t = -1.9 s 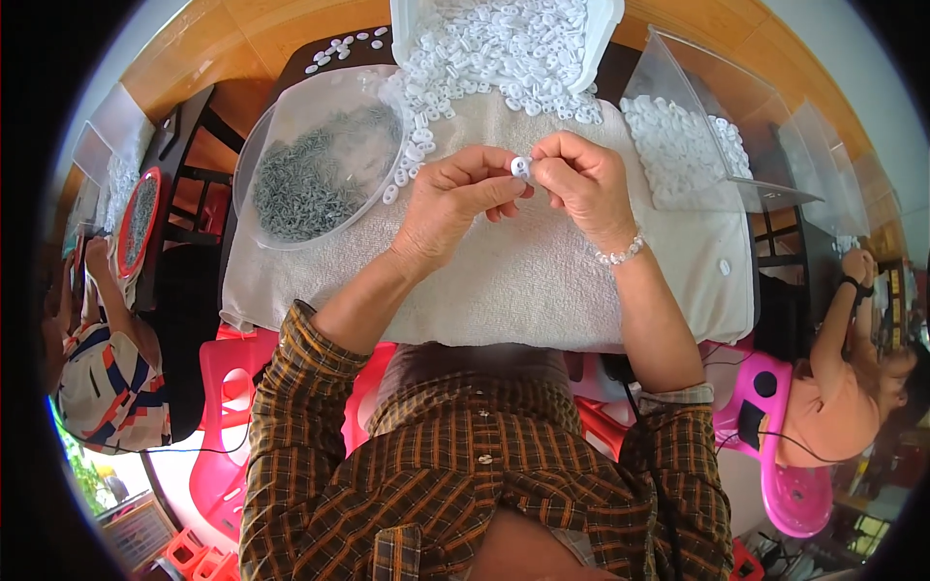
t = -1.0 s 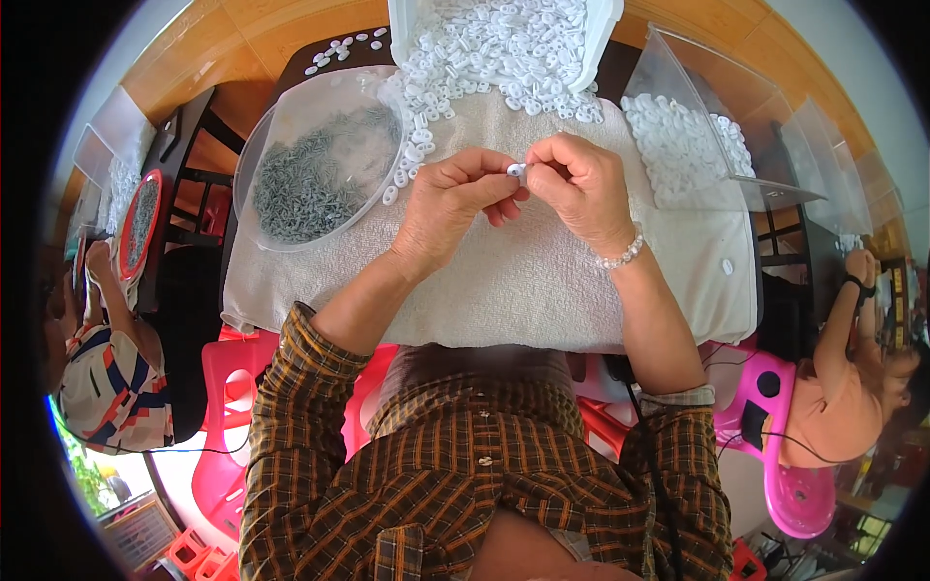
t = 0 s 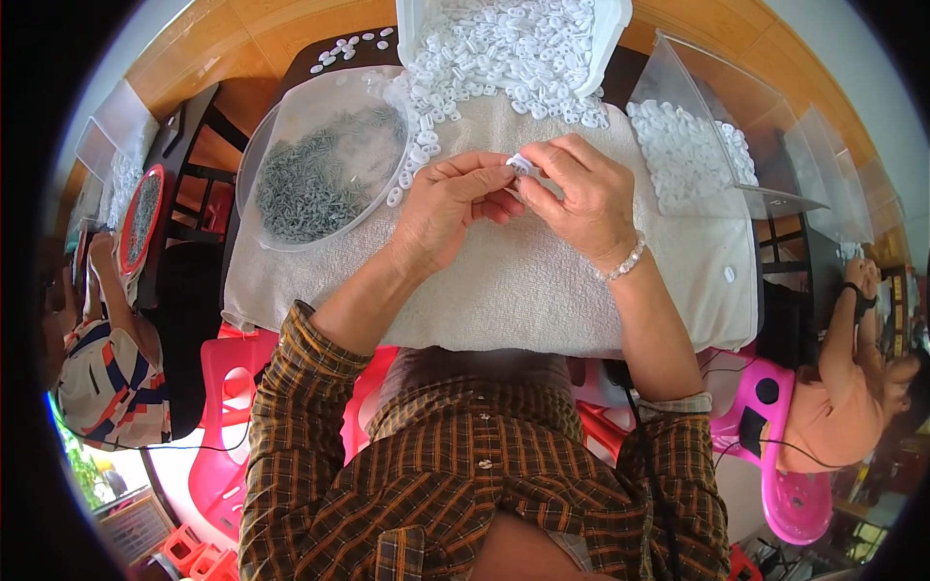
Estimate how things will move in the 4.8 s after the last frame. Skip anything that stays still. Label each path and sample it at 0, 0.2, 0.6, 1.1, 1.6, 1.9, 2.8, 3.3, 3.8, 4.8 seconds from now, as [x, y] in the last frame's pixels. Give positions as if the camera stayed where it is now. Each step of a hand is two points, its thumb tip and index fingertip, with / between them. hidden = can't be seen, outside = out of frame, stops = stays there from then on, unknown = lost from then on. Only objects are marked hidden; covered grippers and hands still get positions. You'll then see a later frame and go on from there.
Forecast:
white oval plastic cord lock: [520, 164] [520, 167] [517, 175] [494, 150] [742, 97] hidden hidden hidden hidden hidden
left hand: [500, 167]/[516, 166] [501, 171]/[517, 170] [503, 175]/[518, 177] [479, 156]/[493, 154] [727, 78]/[713, 74] [517, 30]/[515, 32] [427, 107]/[438, 108] [450, 114]/[453, 117] [473, 145]/[473, 146] [492, 161]/[495, 145]
right hand: [529, 177]/[530, 154] [531, 177]/[530, 156] [527, 183]/[528, 169] [529, 170]/[533, 150] [536, 155]/[542, 162] [558, 144]/[561, 150] [549, 155]/[555, 160] [545, 157]/[551, 162] [543, 159]/[552, 166] [521, 175]/[519, 164]

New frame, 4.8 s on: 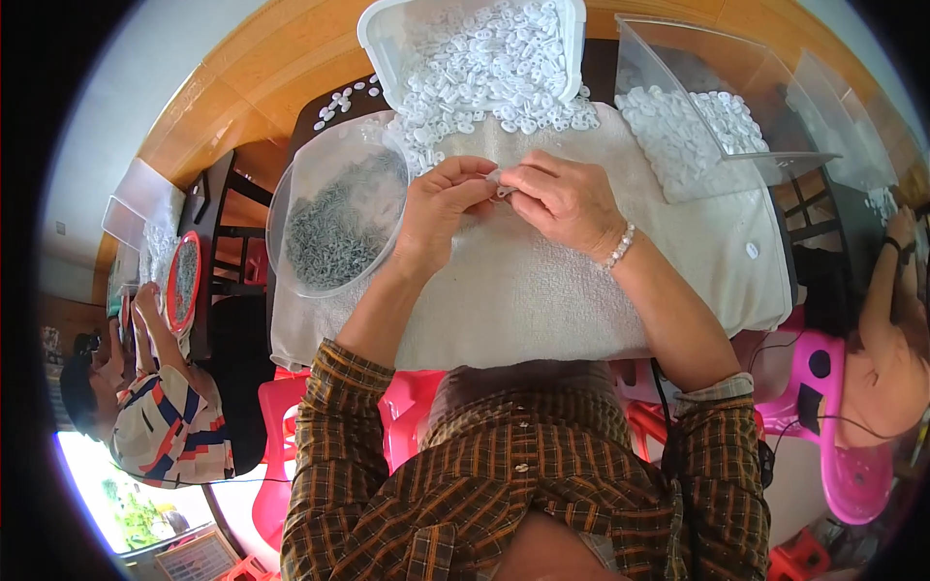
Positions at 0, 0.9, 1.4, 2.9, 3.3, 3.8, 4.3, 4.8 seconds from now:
small white plastic cord lock insert: [504, 190] [513, 190] [519, 177] [510, 193] [507, 195] [509, 205] stops
white oval cord lock shell: [494, 177] [501, 196] [505, 209] [505, 209] [505, 209] hidden hidden hidden
small metal spring: hidden hidden hidden hidden [450, 203] [501, 205] stops
left hand: [489, 185]/[491, 168] [497, 200]/[505, 199] [350, 242]/[356, 229] [352, 206]/[354, 208] [435, 205]/[443, 199] [493, 207]/[500, 203] [497, 213]/[503, 211] [499, 215]/[503, 213]
right hand: [518, 193]/[513, 183] [518, 191]/[518, 192] [529, 173]/[530, 182] [517, 189]/[523, 193] [515, 196]/[520, 203] [519, 203]/[522, 203] stops

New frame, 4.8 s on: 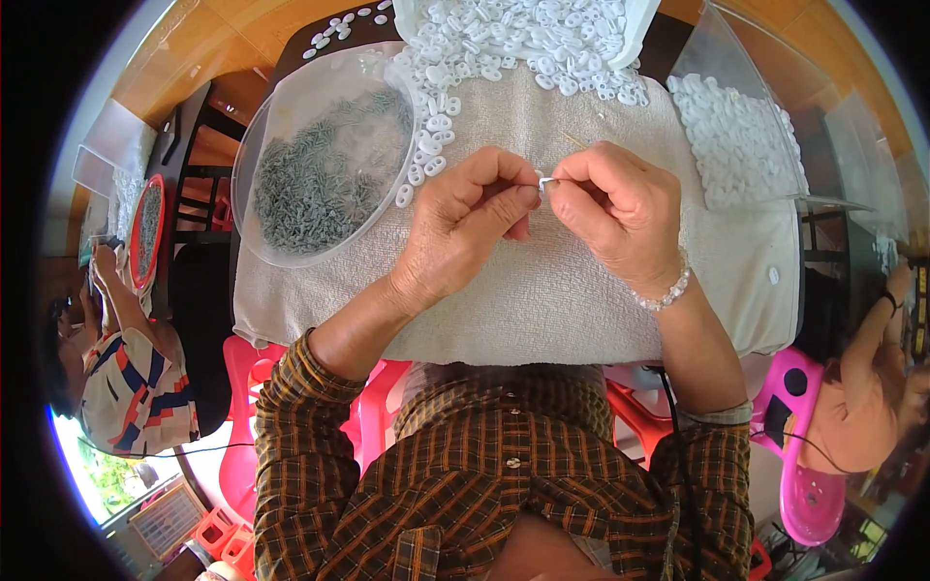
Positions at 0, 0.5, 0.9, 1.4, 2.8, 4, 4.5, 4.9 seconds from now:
small white plastic cord lock insert: [545, 183] [552, 175] [554, 177] [545, 179] [567, 176] [563, 182] [557, 188] [555, 189]
left hand: [529, 191]/[534, 190] [527, 189]/[538, 172] [529, 193]/[542, 180] [526, 191]/[538, 193] [518, 176]/[536, 159] [510, 186]/[517, 150] [514, 186]/[523, 155] [515, 188]/[522, 157]
right hand: [557, 186]/[566, 183] [563, 175]/[566, 177] [567, 174]/[569, 177] [557, 179]/[563, 181] [580, 168]/[575, 177] [577, 176]/[579, 181] [574, 188]/[583, 187] [569, 189]/[579, 189]

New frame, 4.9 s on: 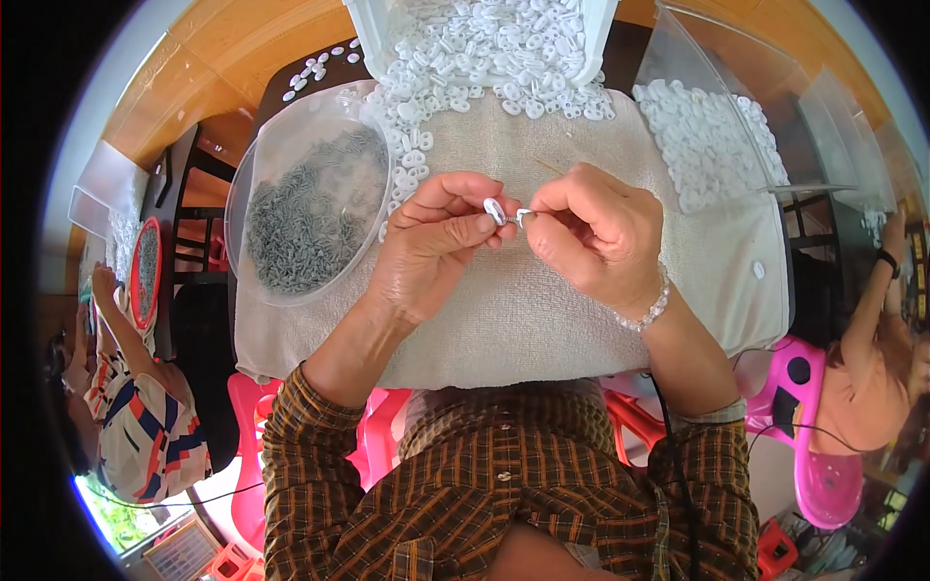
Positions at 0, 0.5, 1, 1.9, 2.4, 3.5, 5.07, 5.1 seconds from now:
left hand: [486, 218]/[491, 188] [489, 220]/[493, 189] [492, 222]/[495, 193] [496, 230]/[502, 202] stops
right hand: [536, 215]/[546, 214] [536, 213]/[543, 213] [536, 211]/[544, 215] [529, 214]/[534, 212] [531, 215]/[536, 221] [532, 205]/[535, 204] [519, 224]/[524, 195] [519, 224]/[523, 194]

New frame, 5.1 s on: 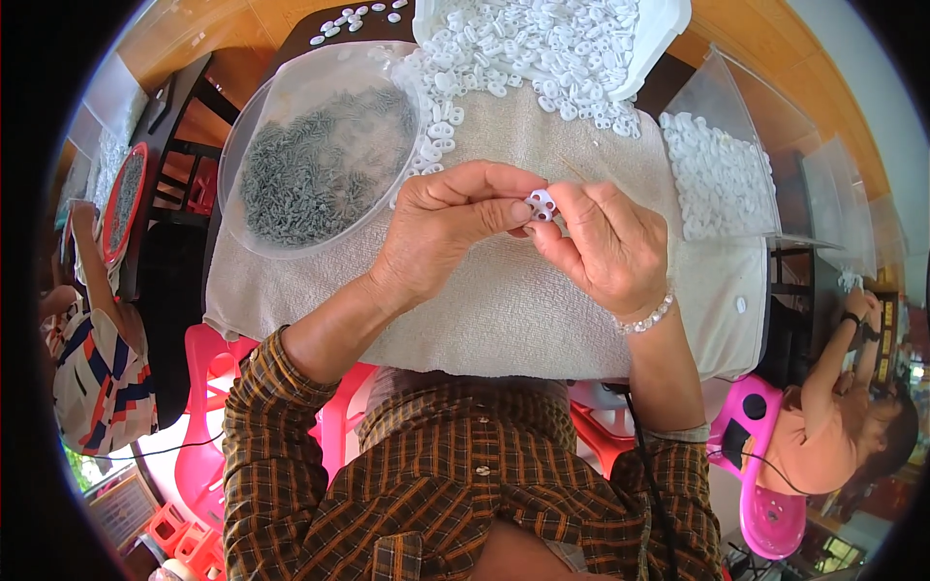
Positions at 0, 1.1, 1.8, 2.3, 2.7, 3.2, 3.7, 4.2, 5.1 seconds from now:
white oval cord lock shell: [541, 205] [528, 205] [541, 197] [536, 205] [505, 199] [489, 196] [488, 202] [567, 183] [794, 172]
left hand: [520, 208]/[536, 190] [510, 205]/[523, 192] [518, 200]/[527, 182] [517, 219]/[528, 194] [488, 206]/[506, 179] [482, 199]/[490, 179] [484, 202]/[492, 183] [563, 181]/[574, 158] [788, 164]/[796, 152]
right hand: [543, 218]/[558, 189] [533, 213]/[544, 185] [551, 198]/[559, 181] [557, 204]/[558, 207] [562, 179]/[574, 188] [534, 193]/[537, 195] [533, 203]/[539, 200] [539, 165]/[546, 168] [548, 160]/[550, 169]

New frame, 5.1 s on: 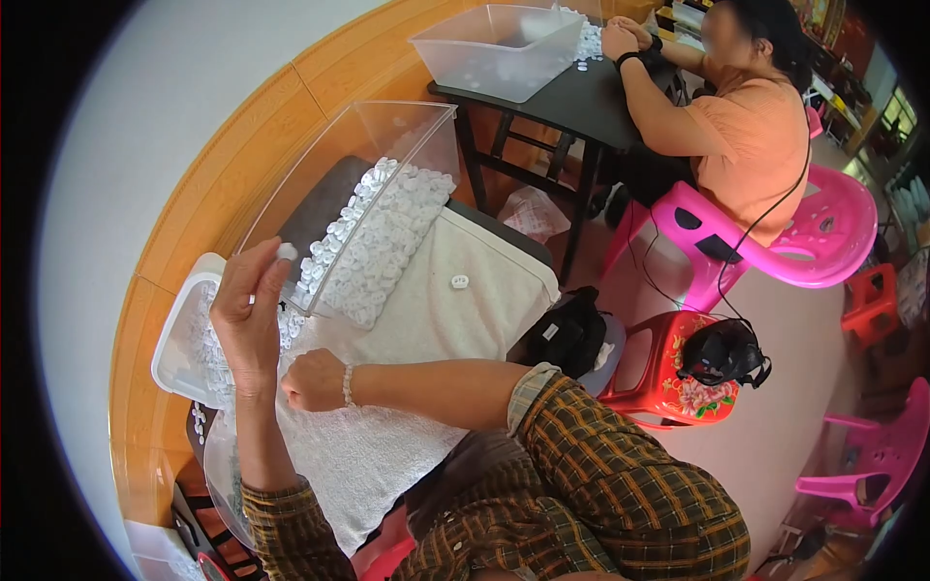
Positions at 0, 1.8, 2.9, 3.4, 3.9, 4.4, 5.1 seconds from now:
white oval cord lock shell: [288, 253] [290, 398] hidden hidden hidden hidden hidden
left hand: [272, 271]/[269, 253] [292, 404]/[288, 395] [291, 343]/[292, 329] [289, 378]/[291, 369] [284, 399]/[282, 388] stops
right hand: [295, 395]/[305, 392] [296, 396]/[283, 390] [313, 379]/[324, 374] [312, 386]/[322, 383] [296, 395]/[305, 397] [296, 385]/[296, 384] [300, 389]/[297, 386]

